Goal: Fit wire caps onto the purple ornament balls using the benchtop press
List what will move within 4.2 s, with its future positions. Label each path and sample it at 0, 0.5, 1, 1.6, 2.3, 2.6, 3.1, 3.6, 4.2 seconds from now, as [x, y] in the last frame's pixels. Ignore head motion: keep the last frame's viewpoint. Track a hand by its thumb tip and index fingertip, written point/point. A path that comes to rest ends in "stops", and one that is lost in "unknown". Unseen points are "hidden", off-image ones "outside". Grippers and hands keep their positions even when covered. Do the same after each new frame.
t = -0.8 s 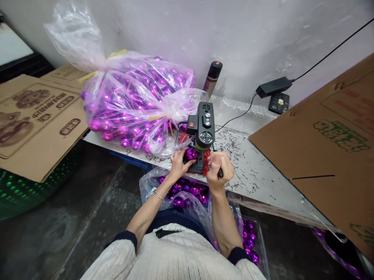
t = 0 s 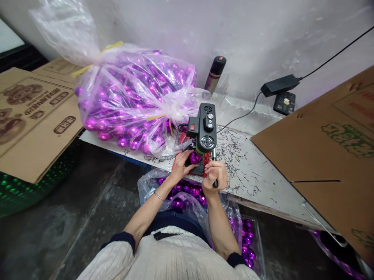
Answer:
black press lever handle: [215, 182] [209, 181] [226, 175] [221, 179] [220, 180] stops
purple ornament ball: [196, 158] [196, 158] [195, 157] [179, 180] [180, 181] [180, 188] hidden hidden hidden
purple ornament ball: hidden hidden hidden hidden hidden hidden hidden [170, 125] [179, 158]
left hand: [198, 165]/[194, 151] [197, 164]/[194, 151] [197, 164]/[192, 150] [184, 189]/[176, 173] [182, 190]/[181, 176] [180, 195]/[185, 186] [178, 158]/[182, 154] [174, 128]/[171, 120] [174, 152]/[178, 152]
right hand: [212, 170]/[204, 173] [207, 174]/[201, 175] [222, 158]/[212, 169] [219, 163]/[209, 172] [219, 165]/[208, 173] [216, 164]/[208, 173] stops

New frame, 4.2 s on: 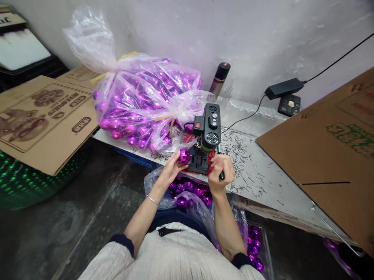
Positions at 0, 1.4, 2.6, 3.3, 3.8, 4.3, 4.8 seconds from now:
purple ornament ball: [184, 156] [199, 156] [201, 156] [200, 174] hidden hidden hidden
left hand: [180, 151]/[184, 151] [203, 163]/[198, 149] [204, 163]/[200, 149] [204, 186]/[200, 166] unknown
right hand: [219, 161]/[210, 168] [218, 161]/[211, 167] [215, 169]/[208, 172] [224, 157]/[215, 167] [219, 163]/[210, 171] stops

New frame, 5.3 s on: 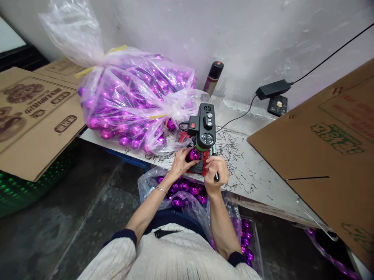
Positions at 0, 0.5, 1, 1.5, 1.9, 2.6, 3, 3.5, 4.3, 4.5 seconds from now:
black press lever handle: [216, 177] [213, 178] [212, 179] [209, 178] [222, 171] [215, 177] [219, 175] [218, 176] [212, 179] [213, 179]
purple ornament ball: [171, 124] [171, 124] [171, 124] [171, 124] [171, 124] [176, 140] [179, 149] [192, 153] [195, 155] [195, 155]
left hand: [198, 161]/[194, 149] [198, 162]/[193, 149] [198, 163]/[192, 150] [197, 162]/[193, 149] [198, 173]/[192, 157] [177, 126]/[173, 121] [179, 148]/[177, 142] [195, 159]/[190, 149] [198, 163]/[192, 149] [198, 162]/[192, 150]
right hand: [213, 163]/[205, 168] [210, 167]/[203, 170] [211, 169]/[202, 171] [208, 170]/[201, 171] [217, 159]/[209, 167] [212, 164]/[204, 170] [215, 161]/[207, 168] [213, 163]/[206, 167] [210, 168]/[202, 171] [210, 169]/[202, 171]

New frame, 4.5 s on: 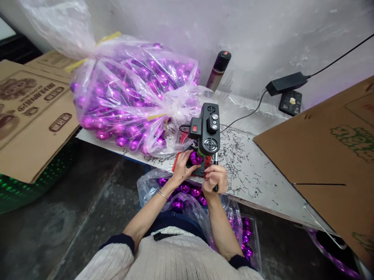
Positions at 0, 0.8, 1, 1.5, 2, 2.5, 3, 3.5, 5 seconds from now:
black press lever handle: [216, 187] [221, 186] [224, 185] [218, 186] [220, 186] [230, 181] [226, 184] [226, 184] [214, 186]
purple ornament ball: [196, 158] [196, 160] [192, 183] hidden hidden hidden hidden hidden hidden
purple ornament ball: hidden hidden hidden [168, 125] [177, 139] [187, 154] [194, 154] [194, 155] [196, 157]
left hand: [199, 164]/[194, 151] [200, 164]/[194, 150] [197, 190]/[192, 171] [175, 132]/[174, 124] unknown
right hand: [213, 176]/[204, 177] [219, 171]/[209, 176] [221, 169]/[210, 176] [216, 172]/[207, 178] [217, 170]/[207, 177] [224, 163]/[214, 172] [221, 167]/[212, 173] [221, 167]/[212, 174] [214, 176]/[205, 176]

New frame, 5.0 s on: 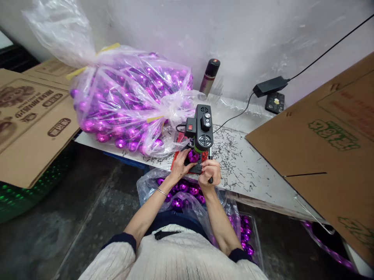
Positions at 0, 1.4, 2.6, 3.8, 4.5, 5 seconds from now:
purple ornament ball: hidden hidden [180, 154] [192, 155] stops
left hand: [196, 162]/[191, 149] [158, 129]/[159, 126] [180, 154]/[179, 145] [197, 162]/[191, 149] stops

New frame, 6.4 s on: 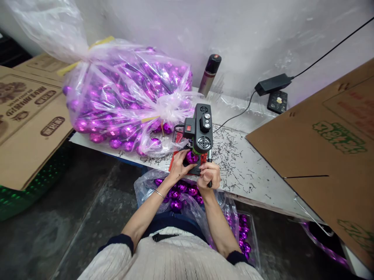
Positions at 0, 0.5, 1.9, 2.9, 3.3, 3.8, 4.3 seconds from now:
purple ornament ball: [167, 128] [167, 128] hidden hidden [166, 146] [173, 151] [174, 155]
left hand: [196, 164]/[190, 150] [196, 163]/[191, 150] [177, 130]/[169, 124] [178, 128]/[173, 123] [169, 146]/[166, 134] [169, 147]/[168, 143] [177, 155]/[176, 150]

